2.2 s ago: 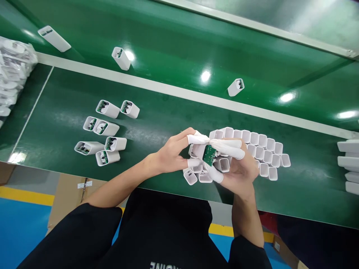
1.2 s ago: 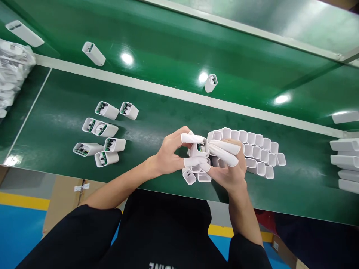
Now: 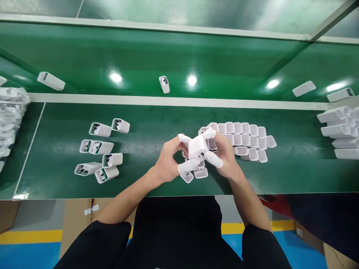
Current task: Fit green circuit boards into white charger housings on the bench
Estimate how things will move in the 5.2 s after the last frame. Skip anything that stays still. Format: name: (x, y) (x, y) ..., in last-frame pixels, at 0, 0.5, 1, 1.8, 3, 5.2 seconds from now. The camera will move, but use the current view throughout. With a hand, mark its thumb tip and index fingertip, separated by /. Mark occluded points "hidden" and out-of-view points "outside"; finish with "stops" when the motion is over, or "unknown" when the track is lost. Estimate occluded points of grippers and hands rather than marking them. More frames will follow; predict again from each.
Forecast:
white charger housing: (198, 147) (198, 150) (196, 150) (197, 153) outside outside
white charger housing: (303, 88) (303, 88) (303, 88) (303, 88) (303, 88) (175, 140)
white charger housing: (340, 95) (340, 95) (340, 95) (340, 95) (340, 95) (128, 119)
left hand: (202, 164)/(193, 152) (204, 167)/(195, 154) (209, 165)/(197, 155) (212, 166)/(197, 156) (234, 93)/(231, 83) (181, 137)/(177, 131)
right hand: (201, 152)/(200, 147) (201, 153)/(199, 150) (207, 157)/(203, 152) (215, 157)/(203, 154) (236, 159)/(220, 148) (123, 127)/(114, 119)

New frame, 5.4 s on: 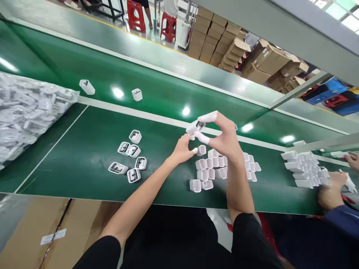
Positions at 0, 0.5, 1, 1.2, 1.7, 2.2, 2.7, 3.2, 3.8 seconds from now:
white charger housing: (195, 127) (224, 122) (219, 129) (223, 132) (220, 131) (220, 130) (220, 127) (224, 133) (224, 129)
green circuit board: (200, 125) (229, 121) (224, 128) (231, 132) (229, 133) (228, 131) (236, 127) (263, 139) (259, 140)
left hand: (195, 149)/(194, 140) (223, 131)/(226, 124) (207, 135)/(215, 132) (216, 137)/(223, 134) (233, 146)/(228, 131) (230, 134)/(230, 127) (230, 134)/(235, 119) (233, 138)/(229, 123) (227, 135)/(227, 122)
right hand: (198, 131)/(199, 124) (234, 125)/(237, 122) (231, 133)/(233, 135) (234, 134)/(237, 136) (235, 138)/(238, 130) (232, 137)/(233, 138) (243, 130)/(246, 132) (248, 150)/(277, 127) (236, 153)/(280, 131)

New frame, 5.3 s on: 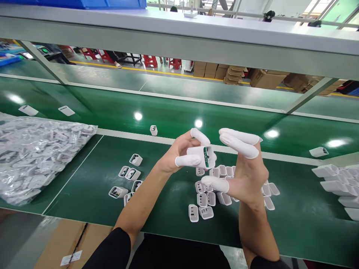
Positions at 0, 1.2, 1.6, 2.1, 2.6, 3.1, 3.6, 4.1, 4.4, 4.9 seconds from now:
white charger housing: (197, 157) (213, 145) (211, 136) (214, 143) (215, 148) (215, 143) stops
left hand: (199, 163)/(204, 144) (211, 154)/(212, 142) (209, 147)/(208, 127) (211, 156)/(208, 137) (213, 157)/(209, 144) (212, 156)/(206, 129) (213, 159)/(208, 137) (211, 155)/(206, 137) (211, 152)/(206, 129) (211, 155)/(208, 131)
right hand: (200, 176)/(226, 140) (220, 155)/(215, 137) (216, 145)/(215, 125) (218, 157)/(217, 134) (221, 159)/(216, 142) (222, 156)/(216, 129) (221, 159)/(219, 133) (219, 154)/(215, 138) (223, 153)/(214, 131) (222, 154)/(217, 135)

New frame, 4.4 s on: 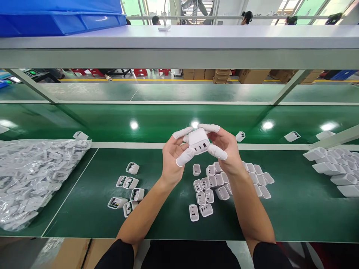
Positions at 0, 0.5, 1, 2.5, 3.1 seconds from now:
white charger housing: (199, 140) (199, 141) (200, 143) (196, 148) (196, 141)
left hand: (195, 150)/(190, 129) (195, 152)/(193, 131) (199, 155)/(195, 137) (198, 155)/(192, 144) (198, 148)/(193, 136)
right hand: (205, 149)/(199, 130) (204, 150)/(201, 134) (204, 149)/(200, 135) (202, 144)/(194, 139) (202, 133)/(191, 129)

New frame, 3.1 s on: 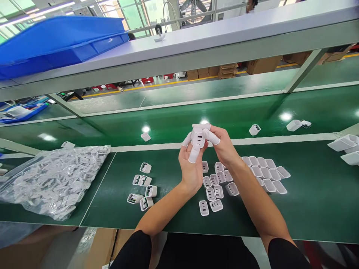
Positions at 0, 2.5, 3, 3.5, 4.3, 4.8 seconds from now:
white charger housing: (198, 137) hidden (128, 134) stops
white charger housing: (294, 125) (294, 125) (294, 125) (294, 125) (294, 125) (200, 121)
green circuit board: (306, 123) (306, 123) (306, 123) (250, 127) (233, 128) (224, 129)

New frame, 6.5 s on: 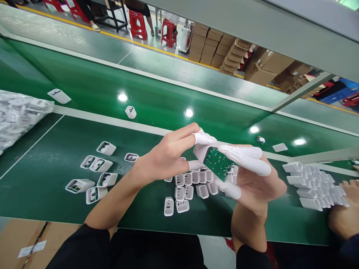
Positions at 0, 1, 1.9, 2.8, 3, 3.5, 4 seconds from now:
white charger housing: (202, 152) (201, 152) (205, 148) (231, 160) (230, 159) (233, 161) (241, 170)
green circuit board: (219, 164) (216, 162) (210, 143) hidden hidden hidden hidden
left hand: (203, 159)/(213, 149) (201, 155)/(207, 152) (210, 158)/(220, 134) (215, 162)/(207, 156) (214, 160)/(204, 155) (217, 159)/(208, 152) (220, 156)/(209, 150)
right hand: (214, 178)/(234, 155) (212, 175)/(231, 151) (208, 163)/(209, 154) (223, 161)/(219, 148) (219, 159)/(216, 149) (223, 155)/(218, 150) (223, 155)/(216, 150)

